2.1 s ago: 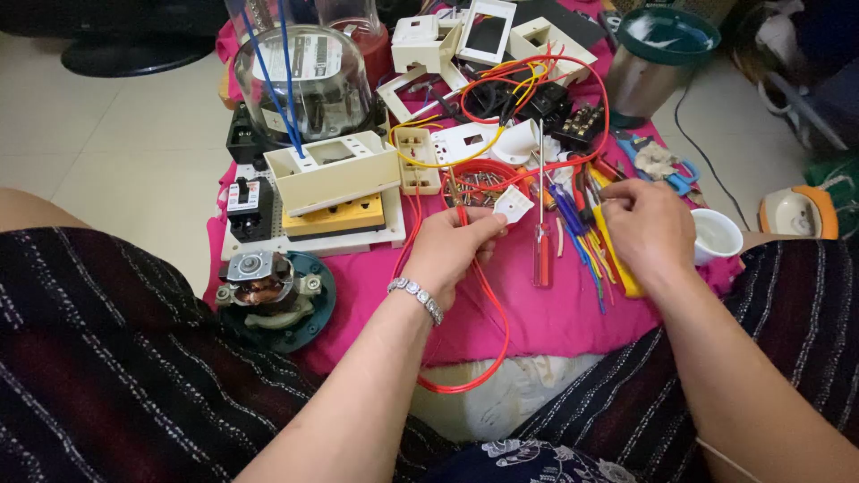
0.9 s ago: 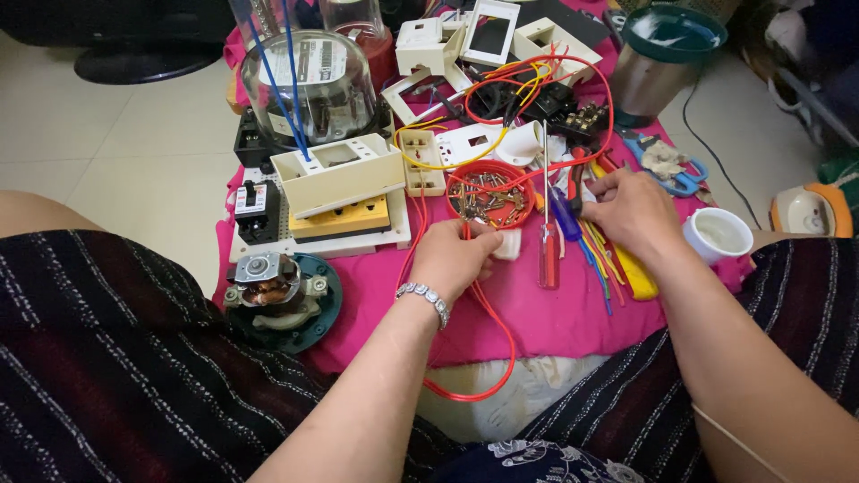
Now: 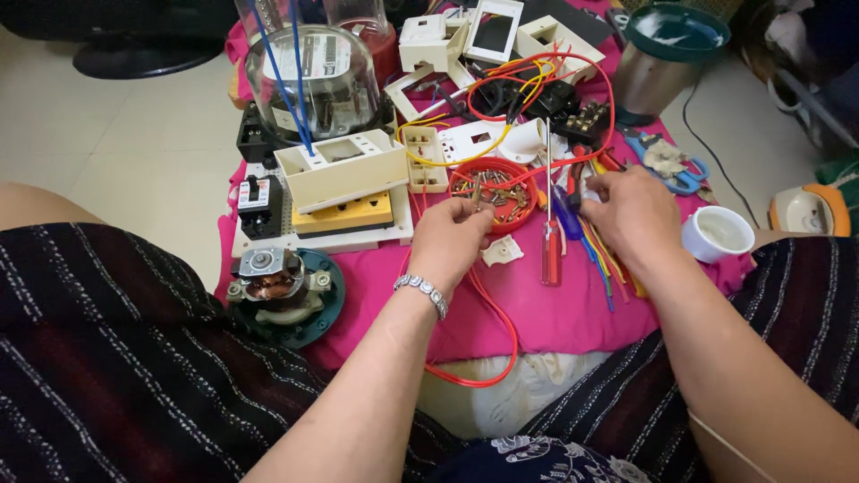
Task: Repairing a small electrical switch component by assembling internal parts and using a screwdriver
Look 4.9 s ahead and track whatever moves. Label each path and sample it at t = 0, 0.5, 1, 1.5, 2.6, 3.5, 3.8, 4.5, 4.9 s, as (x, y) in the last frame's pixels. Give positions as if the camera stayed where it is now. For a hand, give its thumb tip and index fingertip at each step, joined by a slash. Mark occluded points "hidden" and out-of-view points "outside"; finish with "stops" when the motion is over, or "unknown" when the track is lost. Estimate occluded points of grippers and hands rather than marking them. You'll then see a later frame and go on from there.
white plastic plug base half: hidden hidden (537, 183) (478, 203) (456, 199) (436, 168) (430, 170) (508, 267) (484, 231)
red twin wire with brass pins: (510, 362) (510, 363) (500, 343) (497, 331) (502, 333) (538, 357) (524, 349) (557, 320) (578, 375)
left hand: (492, 218)/(488, 216) (492, 220)/(490, 217) (491, 199)/(500, 200) (468, 179)/(470, 182) (455, 175)/(444, 158) (422, 157)/(415, 147) (422, 155)/(416, 137) (528, 238)/(535, 241) (498, 247)/(499, 203)
right hand: (586, 204)/(590, 189) (574, 200)/(579, 190) (544, 194)/(546, 183) (495, 220)/(485, 202) (467, 227)/(481, 223) (493, 241)/(492, 234) (485, 221)/(490, 233) (582, 162)/(548, 136) (550, 178)/(537, 175)

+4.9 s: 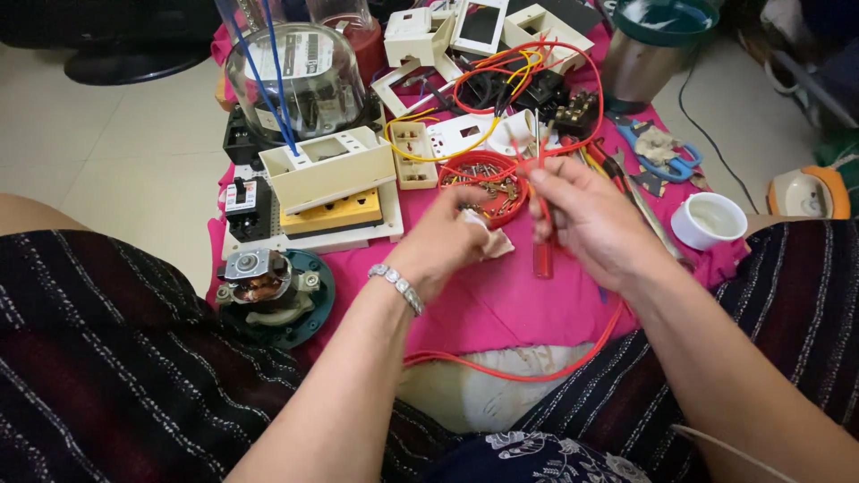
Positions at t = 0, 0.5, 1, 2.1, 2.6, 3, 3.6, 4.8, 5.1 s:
white plastic plug base half: (474, 225) (458, 187) (480, 189) (489, 186) (492, 179) (493, 175) stops
red twin wire with brass pins: (570, 369) (567, 373) (567, 373) (568, 373) (568, 371) (575, 358) stops
left hand: (487, 241)/(488, 197) (475, 191)/(461, 174) (475, 194)/(463, 173) (478, 182)/(475, 174) (480, 183)/(477, 169) (481, 179)/(480, 159) (485, 180)/(485, 153) (479, 183)/(474, 155) (483, 187)/(478, 160)
right hand: (537, 170)/(525, 167) (505, 201)/(503, 208) (501, 205)/(506, 218) (500, 207)/(511, 227) (506, 201)/(514, 219) (508, 201)/(513, 211) (510, 201)/(513, 214) (506, 188)/(510, 202) (504, 192)/(509, 204)

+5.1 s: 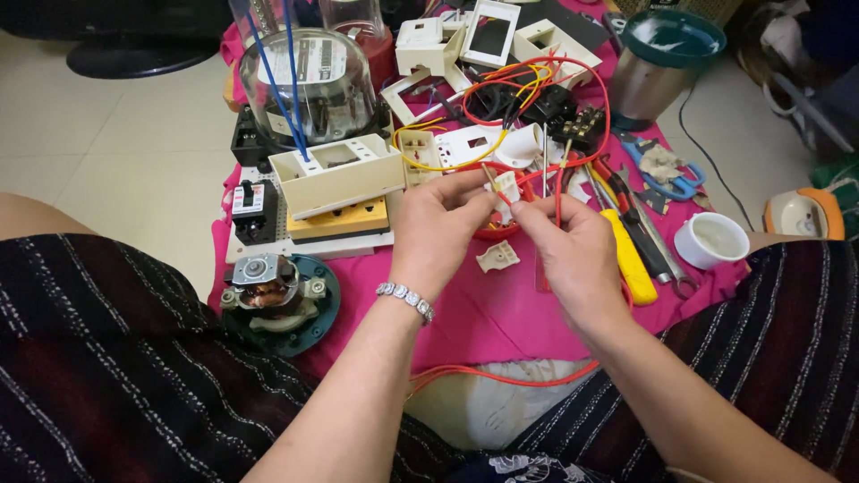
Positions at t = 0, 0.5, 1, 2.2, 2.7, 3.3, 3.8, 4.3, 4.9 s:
left hand: (490, 204)/(486, 177) (500, 199)/(491, 182) (492, 192)/(487, 180) (498, 194)/(497, 191) (504, 204)/(496, 185) (506, 204)/(498, 192) (498, 205)/(489, 185) (499, 203)/(497, 188) (504, 198)/(508, 185)

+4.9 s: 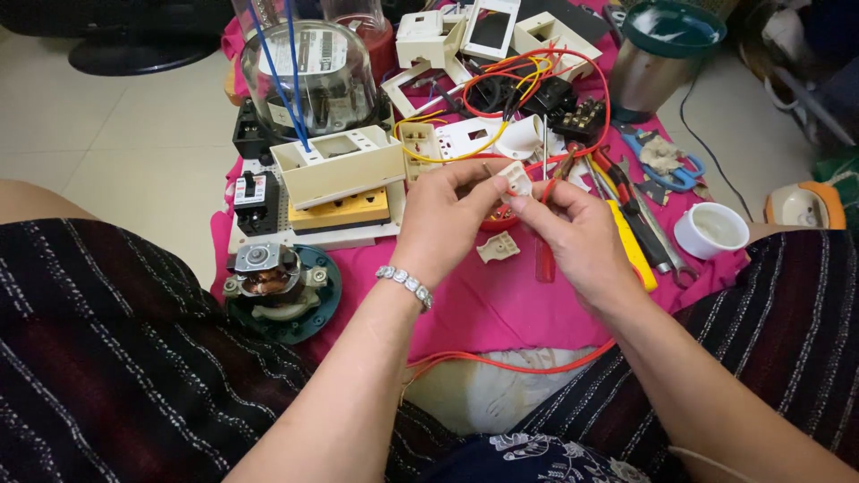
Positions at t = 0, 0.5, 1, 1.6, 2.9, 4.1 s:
white plastic plug base half: (515, 180) (528, 178) (518, 184) (512, 193) (492, 196) (503, 205)
left hand: (505, 182)/(508, 169) (523, 195)/(518, 145) (518, 198)/(519, 168) (508, 200)/(504, 187) (490, 195)/(486, 184) (503, 203)/(493, 190)
right hand: (516, 202)/(515, 203) (529, 200)/(528, 189) (524, 207)/(522, 203) (514, 217)/(511, 219) (524, 202)/(529, 194) (515, 210)/(519, 218)

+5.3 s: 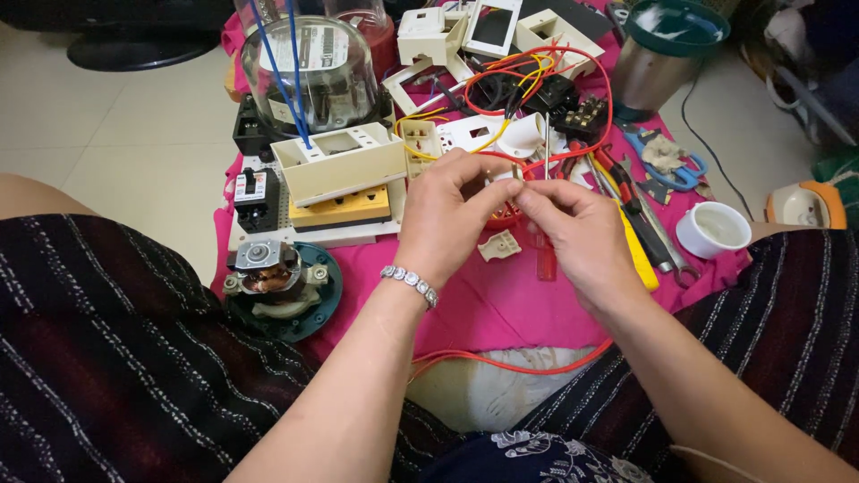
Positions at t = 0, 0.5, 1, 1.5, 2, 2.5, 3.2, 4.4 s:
white plastic plug base half: (509, 180) (495, 188) (503, 190) (495, 195) (494, 195) (493, 195) (495, 197) (499, 191)
left hand: (516, 186)/(510, 167) (494, 171)/(485, 168) (499, 176)/(493, 175) (491, 175)/(485, 183) (488, 176)/(481, 180) (491, 175)/(482, 177) (491, 179)/(482, 181) (497, 175)/(490, 179)
right hand: (520, 196)/(517, 189) (517, 199)/(501, 198) (514, 203)/(509, 209) (503, 210)/(497, 211) (502, 206)/(497, 216) (501, 204)/(494, 213) (501, 208)/(499, 215) (504, 202)/(502, 218)

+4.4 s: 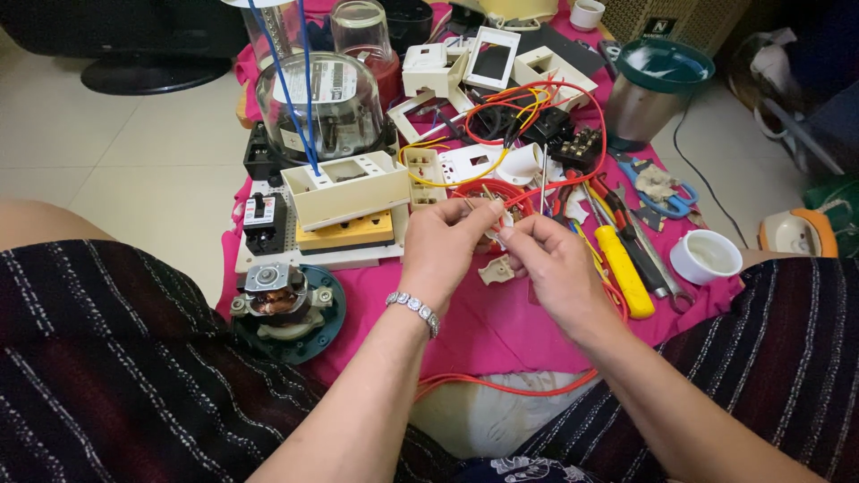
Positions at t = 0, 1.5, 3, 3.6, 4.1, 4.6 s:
white plastic plug base half: (501, 224) (515, 222) (480, 255) (478, 257) (484, 259) (493, 253)
red twin wire with brass pins: (577, 382) (583, 393) (593, 390) (593, 394) (603, 386) (597, 387)
small metal screw: hidden hidden hidden hidden (500, 220) (502, 254)
left hand: (499, 210)/(492, 212) (502, 206)/(502, 216) (475, 240)/(469, 255) (475, 244)/(467, 259) (477, 241)/(471, 255) (492, 236)/(482, 250)
right hand: (506, 234)/(504, 249) (523, 224)/(519, 246) (521, 227)/(515, 241) (487, 239)/(486, 237) (508, 230)/(507, 211) (510, 260)/(502, 248)

